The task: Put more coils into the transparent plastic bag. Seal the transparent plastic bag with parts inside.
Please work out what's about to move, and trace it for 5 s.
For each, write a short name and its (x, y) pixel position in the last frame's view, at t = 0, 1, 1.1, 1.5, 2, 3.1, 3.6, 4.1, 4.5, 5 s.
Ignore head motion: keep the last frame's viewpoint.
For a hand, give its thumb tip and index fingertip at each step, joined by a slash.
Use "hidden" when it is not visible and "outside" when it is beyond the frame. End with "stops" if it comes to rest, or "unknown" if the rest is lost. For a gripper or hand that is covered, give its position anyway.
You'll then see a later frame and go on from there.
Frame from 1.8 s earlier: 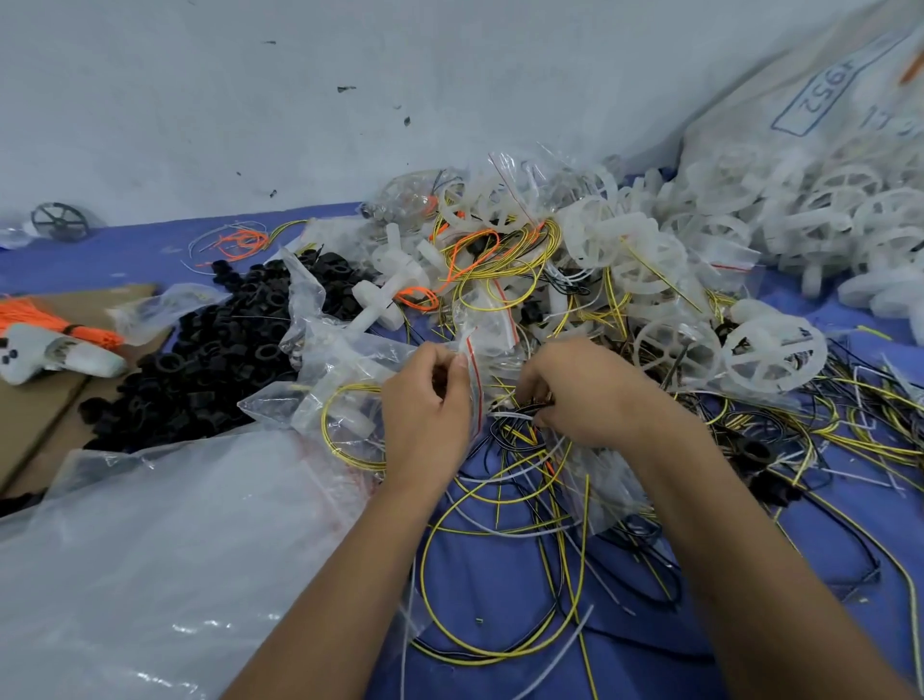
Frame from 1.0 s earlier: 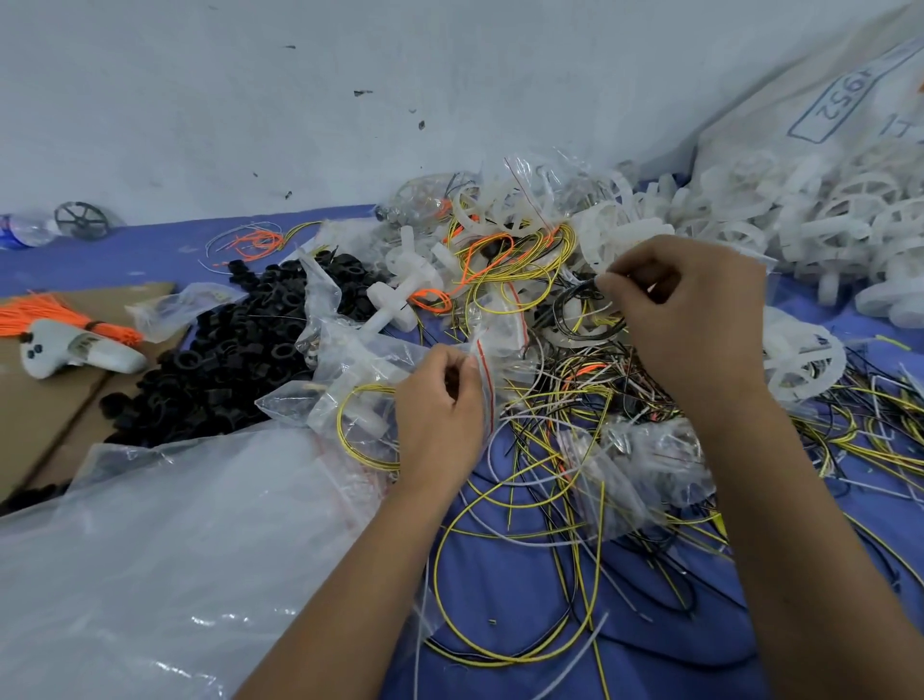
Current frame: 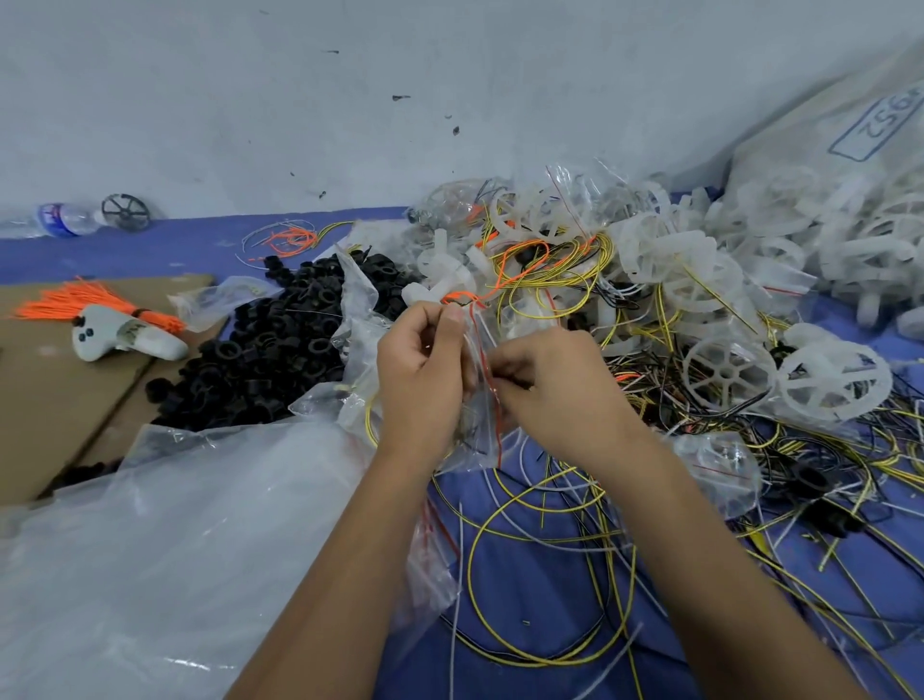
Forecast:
clear zip bag with wheels and wire coils: (471, 404) (463, 350) (492, 340) (483, 440) (453, 454) (501, 476) (503, 477) (506, 476) (515, 495) (515, 500)
black wire coil: (527, 372) (475, 366) (504, 363) (509, 419) (489, 447) (533, 462) (538, 491) (531, 473) hidden hidden
left hand: (449, 309)/(460, 341) (451, 231)/(477, 257) (453, 241)/(487, 267) (444, 373)/(445, 370) (417, 358)/(429, 367) (381, 340)/(415, 348) (373, 334)/(389, 344) (405, 333)/(395, 333) (509, 319)/(506, 318) (514, 353)/(512, 360)
right hand: (502, 382)/(474, 388) (479, 256)/(460, 281) (481, 213)/(453, 236) (489, 307)/(498, 270) (488, 363)/(486, 345) (532, 344)/(530, 391) (531, 357)/(519, 358) (535, 339)/(533, 354) (530, 341)/(522, 346) (533, 346)/(524, 350)

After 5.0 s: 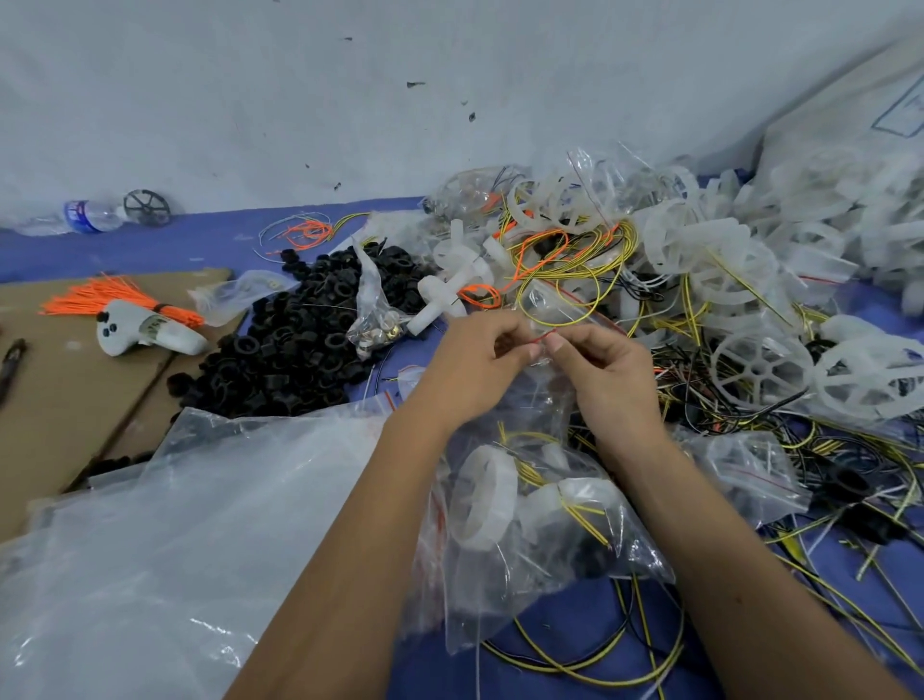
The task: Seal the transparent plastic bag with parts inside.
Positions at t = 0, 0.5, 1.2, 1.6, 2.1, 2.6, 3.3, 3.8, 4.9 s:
clear zip bag with wheels and wire coils: (534, 498) (534, 497) (537, 493) (537, 492) (535, 486) (535, 485) (533, 481) (532, 477) (525, 452)
left hand: (533, 347)/(531, 354) (533, 352)/(534, 349) (529, 352)/(521, 358) (521, 354)/(518, 358) (512, 350)/(510, 355) (502, 355)/(500, 360) (477, 355)/(470, 362) (464, 341)/(460, 347) (440, 314)/(445, 323)
right hand: (552, 339)/(543, 344) (546, 343)/(542, 347) (542, 342)/(534, 346) (542, 341)/(538, 347) (547, 341)/(543, 355) (537, 346)/(535, 355) (547, 344)/(543, 349) (559, 339)/(555, 339) (577, 321)/(567, 324)

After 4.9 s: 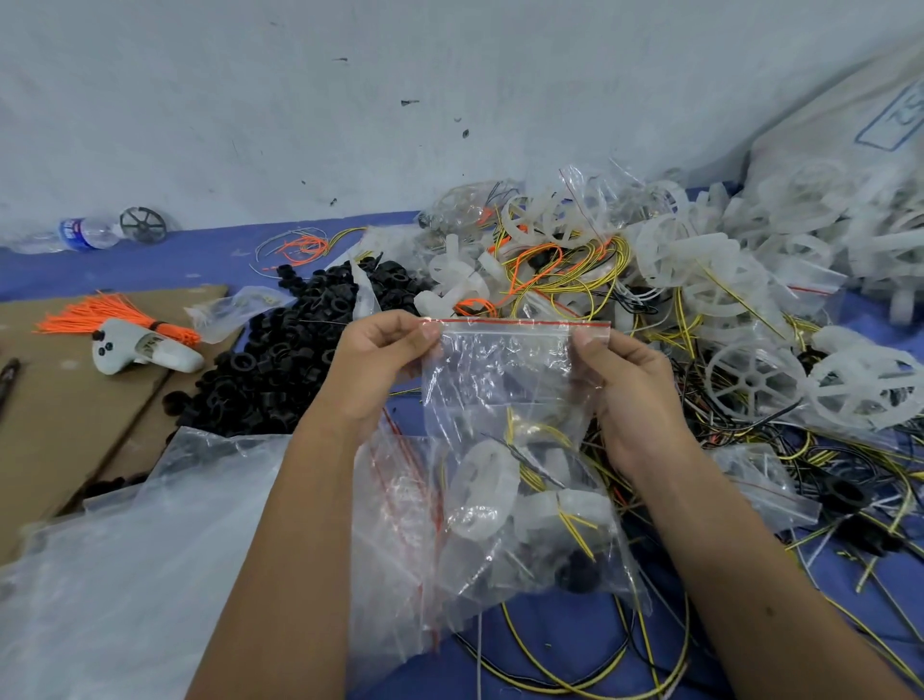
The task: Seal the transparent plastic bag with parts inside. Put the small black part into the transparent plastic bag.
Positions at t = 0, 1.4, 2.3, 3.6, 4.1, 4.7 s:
clear zip bag with wheels and wire coils: (523, 469) (463, 182) (483, 194) stops
clear zip bag with red seal line: hidden hidden (330, 455) (357, 418) (336, 434) (341, 440)
small clear packet of metal hardware: (364, 293) (364, 293) (364, 293) (364, 293) (364, 293) (384, 317)
left hand: (436, 331)/(442, 339) (353, 299)/(373, 307) (327, 292)/(341, 305) (438, 303)/(427, 348) (464, 395)/(434, 411) (447, 410)/(430, 399)
right hand: (572, 335)/(562, 339) (435, 224)/(471, 193) (369, 478)/(402, 426) (474, 415)/(486, 417) (468, 438)/(476, 415) (422, 340)/(402, 335)

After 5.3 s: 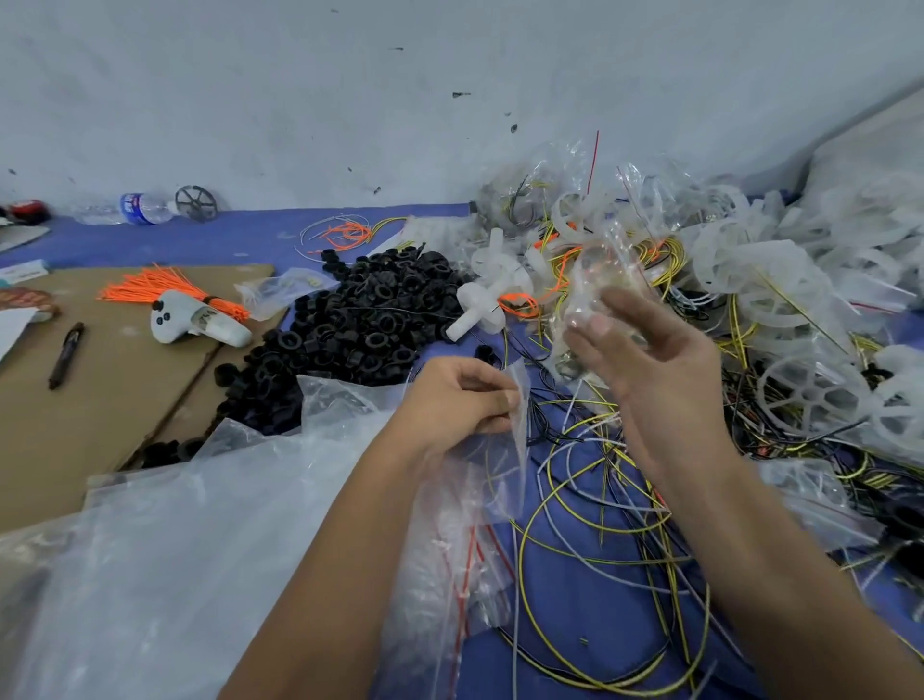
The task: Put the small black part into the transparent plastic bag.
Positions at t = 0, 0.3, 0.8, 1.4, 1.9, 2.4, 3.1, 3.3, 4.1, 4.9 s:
clear zip bag with red seal line: (404, 430) (417, 422) (489, 405) (433, 407) (418, 407) (423, 380) (396, 398) (401, 393) (405, 399) (408, 383)
small clear packet of metal hardware: (595, 303) (574, 346) (596, 358) (585, 368) (564, 372) (484, 382) (369, 397) (366, 401) (372, 408) (378, 402)
white plastic spoked wheel with axle: (481, 307) (481, 307) (481, 307) (481, 307) (481, 307) (481, 307) (481, 307) (481, 307) (528, 334) (464, 378)
left hand: (515, 399)/(513, 394) (526, 399)/(515, 389) (477, 350)/(467, 344) (478, 379)/(477, 379) (498, 375)/(500, 368) (543, 366)/(536, 365) (497, 336)/(488, 336) (479, 368)/(471, 369) (493, 368)/(488, 382) (532, 354)/(532, 359)
right hand: (585, 320)/(601, 301) (516, 403)/(553, 344) (585, 402)/(596, 354) (562, 420)/(579, 399) (560, 379)/(563, 370) (531, 398)/(542, 443) (467, 400)/(480, 402) (536, 328)/(515, 342) (562, 336)/(569, 303) (530, 387)/(542, 386)

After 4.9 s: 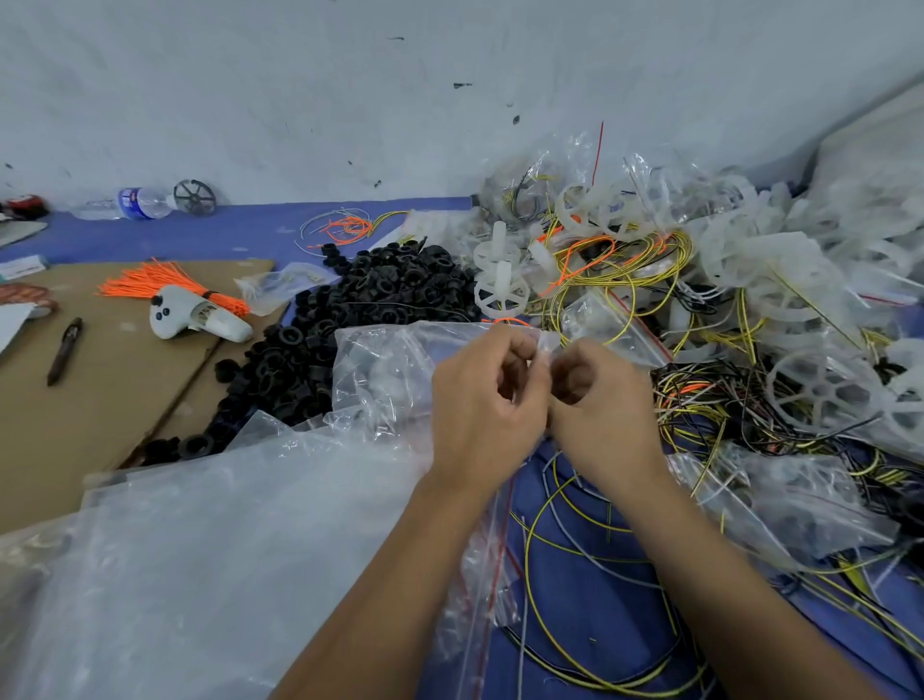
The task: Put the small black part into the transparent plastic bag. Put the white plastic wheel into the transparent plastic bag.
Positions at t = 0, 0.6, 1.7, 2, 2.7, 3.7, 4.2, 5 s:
clear zip bag with red seal line: (411, 378) (406, 380) (388, 368) (400, 371) (393, 368) (391, 373) (398, 370) (402, 368)
white plastic spoked wheel with axle: (469, 373) (421, 407) (403, 385) (405, 381) hidden hidden (400, 397) (417, 380)
white plastic spoked wheel with axle: (501, 292) (501, 292) (501, 292) (501, 292) (501, 292) (543, 280) (547, 367) (475, 376)
small black plastic ring: hidden hidden (501, 342) (532, 324) hidden hidden hidden hidden
left hand: (539, 347)/(538, 353) (521, 346)/(515, 359) (486, 359)/(478, 372) (496, 338)/(494, 359) (498, 317)/(499, 340) (490, 339)/(490, 361) (500, 333)/(503, 353) (522, 336)/(527, 342)
right hand: (536, 381)/(548, 381) (557, 367)/(525, 359) (498, 350)/(495, 345) (530, 308)/(531, 290) (547, 343)/(538, 342) (585, 277)/(594, 275) (586, 346)/(583, 363) (536, 385)/(534, 378)

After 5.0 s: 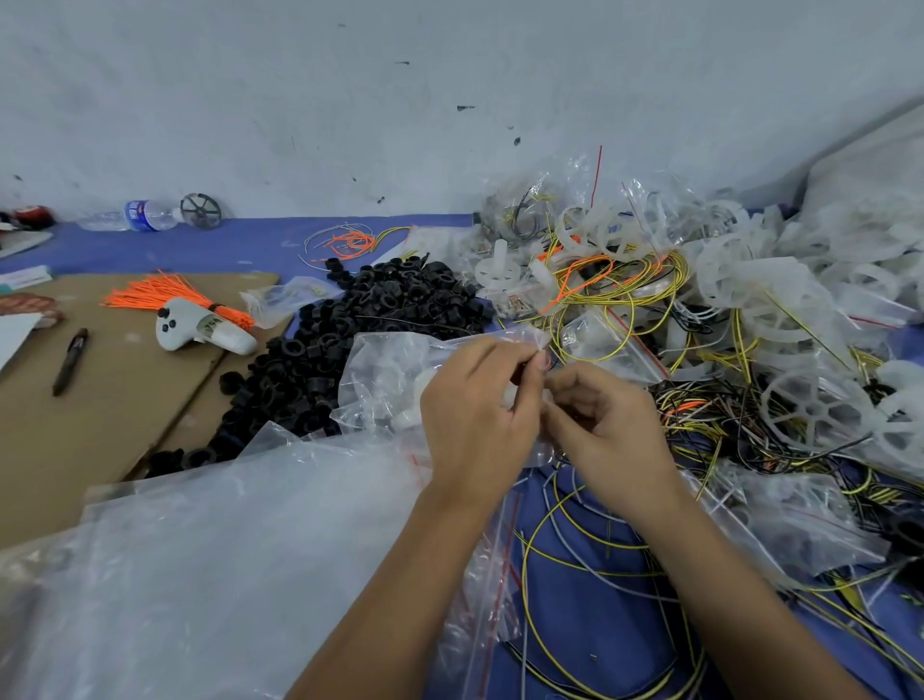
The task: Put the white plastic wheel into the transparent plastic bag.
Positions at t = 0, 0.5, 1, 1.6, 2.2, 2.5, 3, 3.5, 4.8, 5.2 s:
clear zip bag with red seal line: (407, 384) (429, 379) (421, 384) (414, 385) (441, 386) (437, 387) (436, 387) (435, 385) (427, 387) (427, 386)
white plastic spoked wheel with axle: (422, 395) (422, 403) (404, 408) (415, 401) stops
white plastic spoked wheel with axle: (487, 396) (451, 400) (431, 392) (442, 389) (453, 386) stops
small clear zip packet with red stripe: (611, 348) (611, 348) (611, 348) (611, 348) (611, 348) (611, 348) (600, 353) (572, 363) (579, 353) (579, 353)
left hand: (525, 354)/(529, 360) (570, 375)/(574, 374) (543, 368)/(551, 365) (500, 362)/(509, 378) (574, 400)/(565, 418) (578, 408)/(568, 426) (575, 408)/(569, 426) (565, 410)/(557, 425) (525, 404)/(535, 409) (526, 403)/(534, 411)
right hand: (538, 402)/(536, 395) (530, 406)/(523, 401) (512, 376)/(495, 377) (523, 459)/(521, 403) (695, 332)/(680, 348) (629, 371)/(667, 351) (622, 378)/(631, 358) (585, 410)/(556, 388) (595, 291)/(585, 261) (572, 328)/(586, 280)

